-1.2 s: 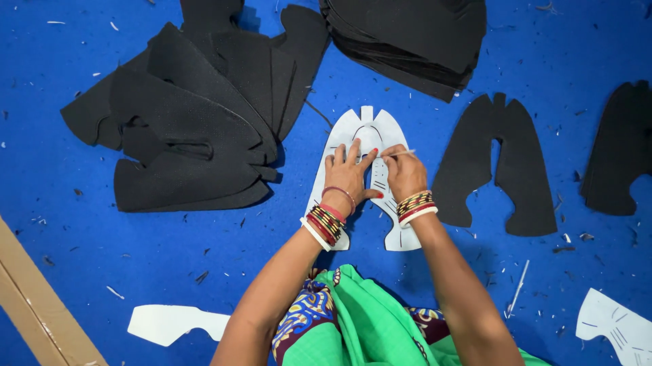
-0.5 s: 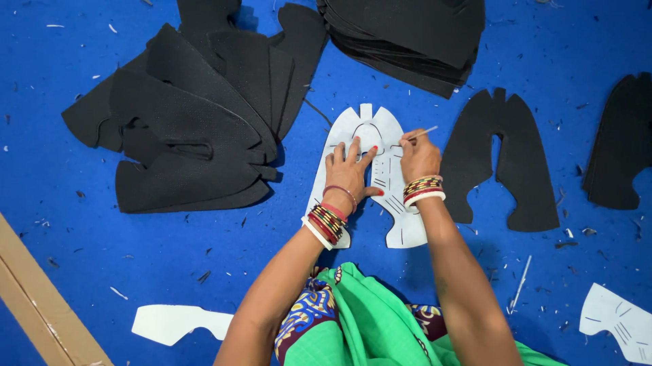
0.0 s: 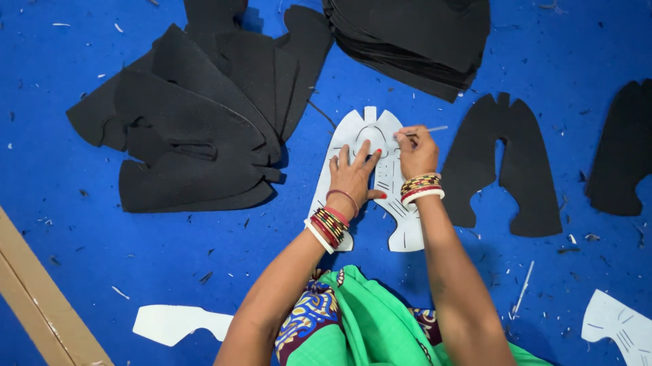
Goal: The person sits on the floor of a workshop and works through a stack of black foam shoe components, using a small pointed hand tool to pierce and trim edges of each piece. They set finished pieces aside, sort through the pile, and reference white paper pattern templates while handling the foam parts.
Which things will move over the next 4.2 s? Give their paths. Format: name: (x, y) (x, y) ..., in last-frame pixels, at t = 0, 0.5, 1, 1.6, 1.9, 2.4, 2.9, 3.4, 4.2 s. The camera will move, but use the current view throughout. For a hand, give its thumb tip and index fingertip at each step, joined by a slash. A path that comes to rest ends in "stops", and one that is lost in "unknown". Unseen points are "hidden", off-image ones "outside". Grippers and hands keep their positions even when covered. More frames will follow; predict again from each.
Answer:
thin white pointed marking tool: (423, 131) (396, 123) (404, 125) (369, 123) (400, 115) (412, 131) (410, 129) (377, 134) (378, 120)
left hand: (382, 198)/(378, 153) (382, 198)/(377, 151) (382, 196)/(378, 148) (383, 194)/(373, 154) (381, 194)/(375, 147) (357, 218)/(335, 167) (338, 224)/(338, 188) (341, 193)/(350, 174) (343, 192)/(350, 173)
right hand: (401, 135)/(403, 134) (383, 126)/(384, 125) (385, 131)/(386, 129) (359, 132)/(360, 131) (376, 121)/(377, 118) (388, 129)/(390, 126) (385, 130)/(388, 127) (363, 142)/(364, 141) (357, 136)/(359, 134)

